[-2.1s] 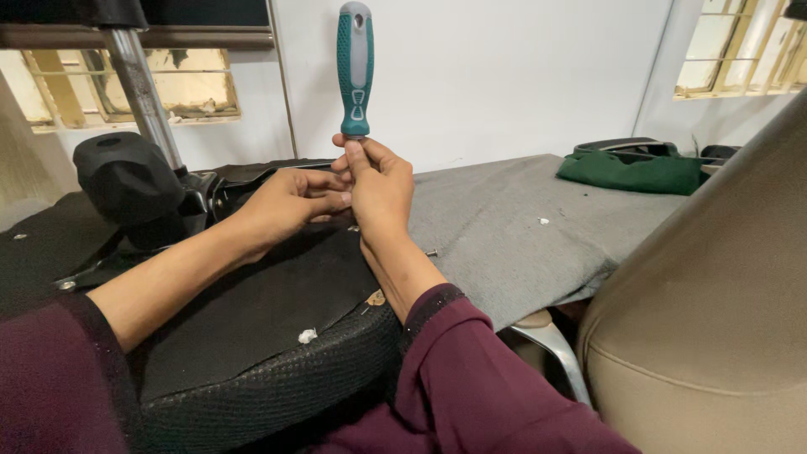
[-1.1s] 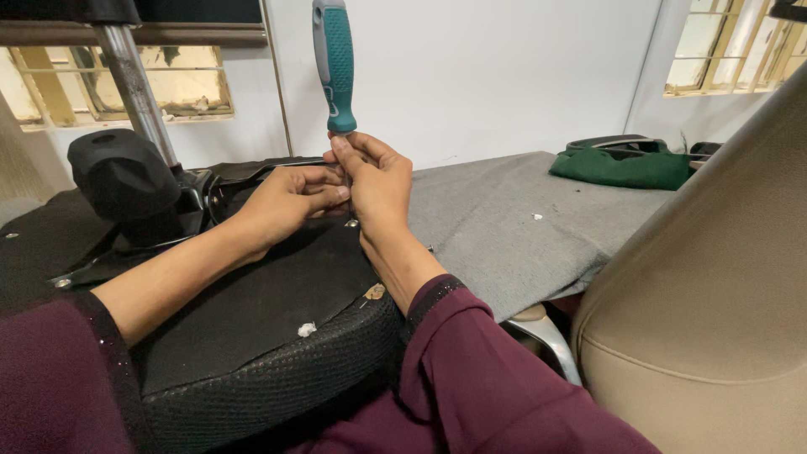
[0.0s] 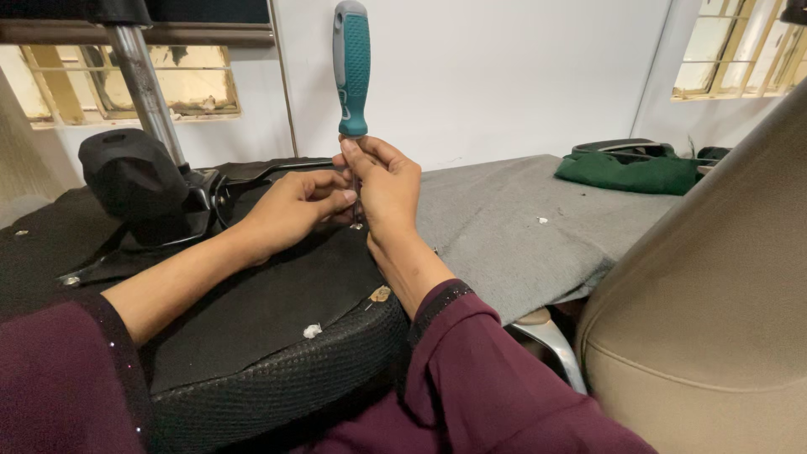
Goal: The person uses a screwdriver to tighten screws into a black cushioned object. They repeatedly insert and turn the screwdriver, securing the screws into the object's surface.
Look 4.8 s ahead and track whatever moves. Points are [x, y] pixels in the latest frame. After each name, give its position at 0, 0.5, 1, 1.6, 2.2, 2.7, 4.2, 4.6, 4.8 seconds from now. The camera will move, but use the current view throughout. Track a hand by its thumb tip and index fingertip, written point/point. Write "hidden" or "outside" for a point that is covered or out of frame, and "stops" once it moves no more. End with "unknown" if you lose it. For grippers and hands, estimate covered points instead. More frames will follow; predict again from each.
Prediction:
right hand: [346, 142]/[341, 142] [341, 144]/[344, 147] [339, 148]/[353, 148] [341, 150]/[357, 152] [341, 149]/[354, 151] [340, 148]/[354, 147] [360, 155]/[350, 158] [351, 163]/[344, 161] [349, 164]/[349, 159]

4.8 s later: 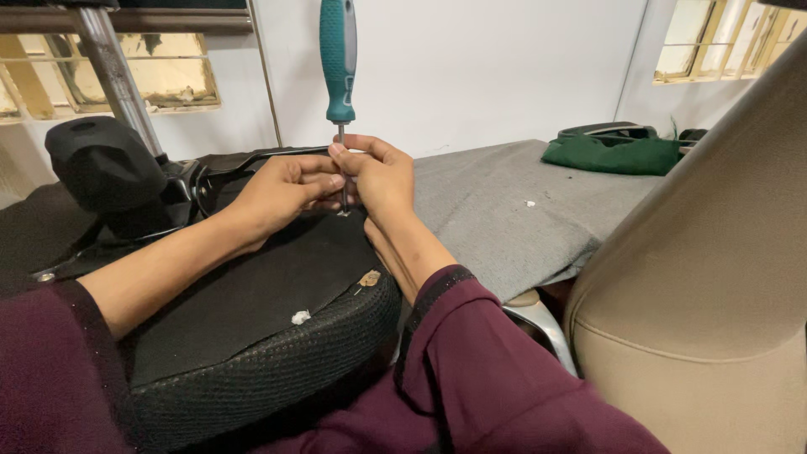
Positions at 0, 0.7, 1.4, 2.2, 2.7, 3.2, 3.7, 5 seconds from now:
left hand: [339, 178]/[353, 177] [338, 180]/[342, 200] [342, 178]/[351, 180] [340, 184]/[349, 181] [341, 178]/[353, 178] stops
right hand: [336, 146]/[336, 141] [340, 144]/[329, 148] [335, 138]/[335, 143] [335, 131]/[323, 133] [337, 131]/[322, 136] [337, 127]/[324, 130] [346, 133]/[333, 139] [337, 136]/[337, 142]

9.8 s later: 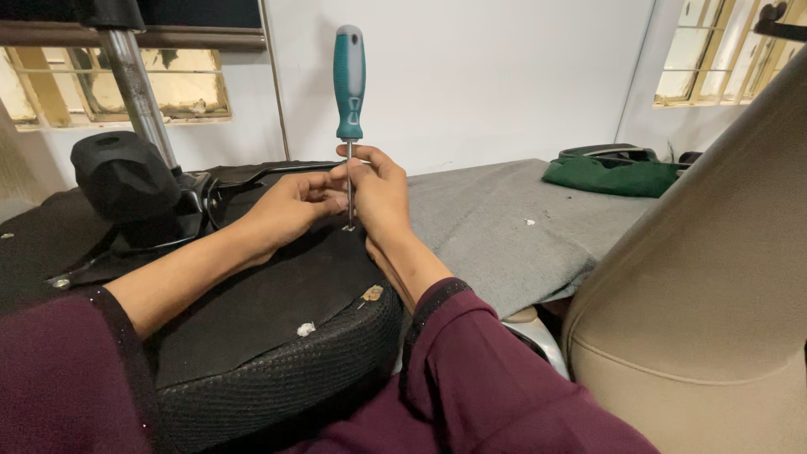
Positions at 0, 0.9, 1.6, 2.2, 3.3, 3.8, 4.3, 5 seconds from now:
left hand: [343, 201]/[355, 194] [347, 203]/[349, 204] [344, 198]/[355, 196] [350, 202]/[356, 200] [349, 228]/[353, 209] [348, 227]/[355, 208] [348, 227]/[350, 219] [351, 229]/[351, 216]

